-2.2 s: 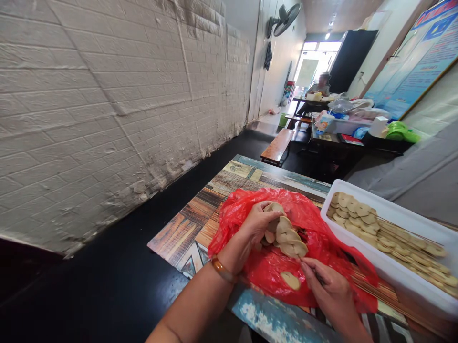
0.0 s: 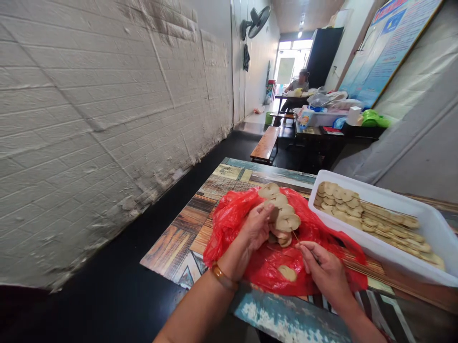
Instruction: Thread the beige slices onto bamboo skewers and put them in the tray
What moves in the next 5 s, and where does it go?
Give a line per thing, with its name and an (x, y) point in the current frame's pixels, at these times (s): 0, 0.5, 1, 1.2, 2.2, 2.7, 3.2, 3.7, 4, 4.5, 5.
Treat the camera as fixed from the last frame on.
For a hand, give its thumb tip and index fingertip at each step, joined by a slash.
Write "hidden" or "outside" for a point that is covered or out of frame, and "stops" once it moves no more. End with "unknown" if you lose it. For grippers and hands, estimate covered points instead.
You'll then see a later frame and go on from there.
skewer loaded with beige slices: (283, 212) (275, 220) (275, 220) (275, 217) (338, 198) (345, 198) stops
left hand: (276, 205)/(279, 207) (260, 197)/(262, 200) (260, 197)/(262, 201) (255, 193)/(265, 198) (265, 195)/(282, 200) (264, 194)/(280, 200) (264, 195)/(279, 200) (277, 207)/(286, 206) (293, 234)/(296, 228) (314, 259)/(315, 253) (321, 271)/(324, 269)
right hand: (302, 248)/(297, 251) (299, 254)/(294, 256) (297, 254)/(294, 258) (299, 250)/(295, 254) (390, 229)/(376, 226) (382, 210)/(382, 219) unknown

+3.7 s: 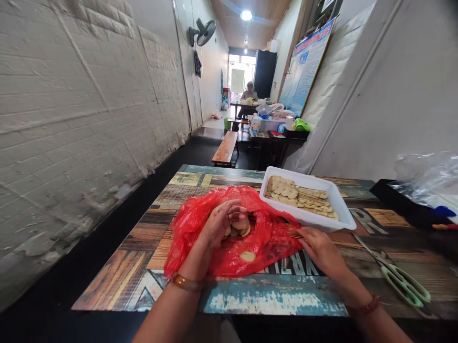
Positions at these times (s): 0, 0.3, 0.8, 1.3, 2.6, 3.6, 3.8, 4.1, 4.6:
bamboo skewer: hidden hidden hidden (288, 238) (264, 249) (277, 252) (277, 251) (277, 251) (274, 246)
left hand: (232, 205)/(241, 204) (246, 225)/(250, 220) (267, 242)/(267, 237) (272, 250)/(275, 248) (203, 267)/(202, 272) (232, 232)/(235, 231) (238, 223)/(241, 220) (236, 221)/(238, 219) (233, 218)/(237, 217)
right hand: (301, 240)/(295, 234) (302, 241)/(294, 238) (280, 240)/(273, 239) (289, 242)/(282, 237) (310, 236)/(301, 224) (257, 226)/(254, 228) (257, 224)/(255, 229) stops

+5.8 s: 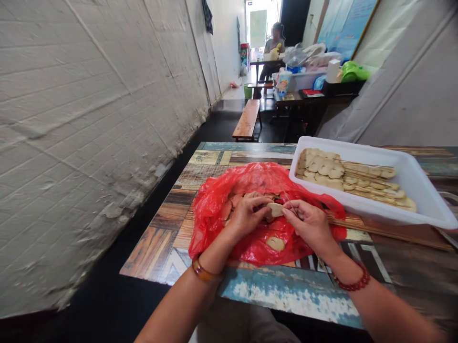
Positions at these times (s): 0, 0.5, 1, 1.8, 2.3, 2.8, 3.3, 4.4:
bamboo skewer: (309, 239) (310, 241) (301, 230) (294, 231) stops
beige oval slice: (275, 210) (272, 210) (257, 198) (256, 194) (259, 194) (260, 195) stops
left hand: (271, 209)/(274, 205) (269, 204)/(272, 203) (256, 192)/(255, 195) (259, 198)/(257, 194) (261, 201)/(261, 197) (263, 199)/(262, 201) (266, 203)/(263, 198) (260, 200)/(263, 203)
right hand: (283, 211)/(283, 211) (282, 209)/(282, 213) (287, 210)/(278, 202) (281, 223)/(270, 216) (281, 221)/(270, 213) (280, 221)/(269, 214) (280, 220)/(270, 212) (281, 225)/(272, 218)

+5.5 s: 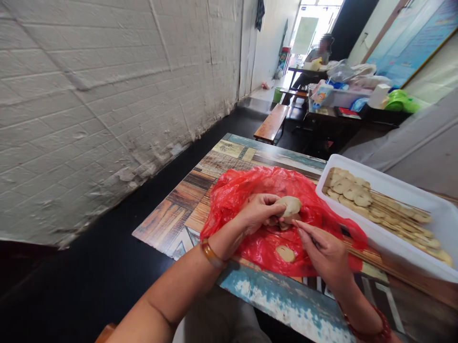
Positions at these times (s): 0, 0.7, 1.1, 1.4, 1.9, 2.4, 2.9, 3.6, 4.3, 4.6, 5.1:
bamboo skewer: (313, 241) (314, 239) (313, 240) (313, 239) (313, 243) (306, 239) (303, 239) (314, 239) (328, 243) (329, 241) (309, 238)
beige oval slice: (289, 206) (290, 205) (289, 205) (290, 207) (291, 206) (279, 195) (281, 201) (301, 207) (311, 203) (314, 202) (293, 219)
beige oval slice: hidden hidden hidden hidden hidden hidden hidden hidden (291, 213) (293, 211) (276, 189)
left hand: (288, 207)/(287, 212) (291, 205)/(288, 209) (290, 206)/(286, 210) (292, 208)/(287, 216) (290, 199)/(294, 203) (279, 192)/(286, 196) (283, 199)/(291, 208) (285, 198)/(290, 200) (286, 214)/(283, 213) (288, 208)/(284, 209) (280, 192)/(277, 186)
right hand: (300, 232)/(291, 223) (301, 232)/(292, 221) (300, 232)/(291, 222) (300, 230)/(291, 224) (300, 226)/(294, 230) (294, 231)/(288, 227) (293, 232)/(287, 231) (305, 224)/(300, 222) (318, 218)/(309, 219) (321, 219)/(313, 219) (302, 236)/(295, 234)

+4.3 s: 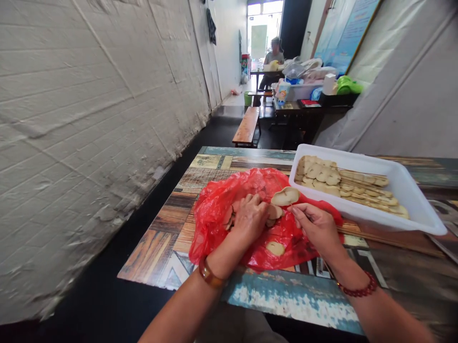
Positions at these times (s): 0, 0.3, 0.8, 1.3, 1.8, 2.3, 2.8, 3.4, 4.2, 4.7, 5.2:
bamboo skewer: (306, 231) (306, 229) (290, 231) (289, 231) (288, 231) (287, 230) (287, 230) (285, 230) stops
beige oval slice: (286, 197) (287, 196) (274, 216) (271, 217) stops
beige oval slice: (273, 211) (271, 209) (250, 193) (247, 192) (249, 192) (253, 194) (250, 194) (251, 195) (253, 197) stops
left hand: (269, 213)/(266, 213) (267, 207)/(263, 209) (252, 196)/(251, 190) (249, 196)/(248, 189) (250, 197)/(249, 190) (254, 198)/(254, 192) (253, 197)/(253, 189) (252, 196)/(253, 193) (253, 198)/(254, 196) stops
right hand: (293, 210)/(288, 212) (295, 210)/(291, 211) (283, 231)/(279, 230) (281, 231)/(278, 230) (281, 229)/(277, 231) (279, 228)/(276, 231) (280, 229)/(276, 228) (280, 229)/(276, 226) (279, 228)/(274, 226) stops

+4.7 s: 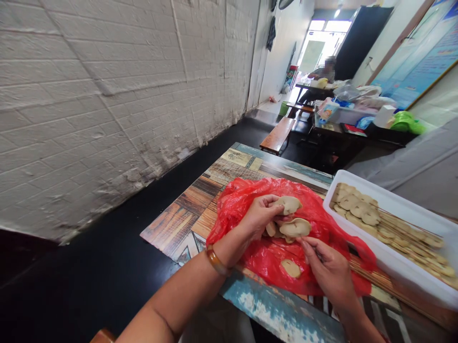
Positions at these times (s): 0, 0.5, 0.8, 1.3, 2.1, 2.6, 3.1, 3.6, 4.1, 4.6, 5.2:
bamboo skewer: (309, 249) (309, 250) (309, 250) (302, 247) (304, 248) (304, 243) (293, 241) (295, 242) (299, 242) (310, 242) (327, 239)
beige oval slice: (295, 229) (296, 227) (295, 227) (291, 226) (289, 219) (294, 216) (285, 212) (288, 214) (294, 222) (301, 221) (318, 220)
beige oval slice: (288, 205) (289, 205) (291, 205) (285, 205) (285, 203) (285, 201) (278, 198) (281, 199) (288, 206) (297, 206) (313, 205)
left hand: (291, 206)/(288, 205) (289, 208)/(290, 206) (292, 208)/(290, 207) (289, 204)/(293, 204) (287, 202)/(291, 208) (294, 213)/(296, 209) (284, 201)/(287, 201) (286, 202)/(290, 205) (294, 210)/(299, 212) (295, 207)/(297, 205) (284, 222)/(285, 217)
right hand: (304, 244)/(297, 241) (303, 243)/(296, 243) (303, 242)/(296, 244) (299, 242)/(291, 242) (300, 244)/(292, 244) (301, 241)/(293, 242) (297, 245)/(291, 251) (298, 244)/(294, 255) (299, 243)/(295, 253) (309, 239)/(304, 247) (328, 237)/(319, 236)

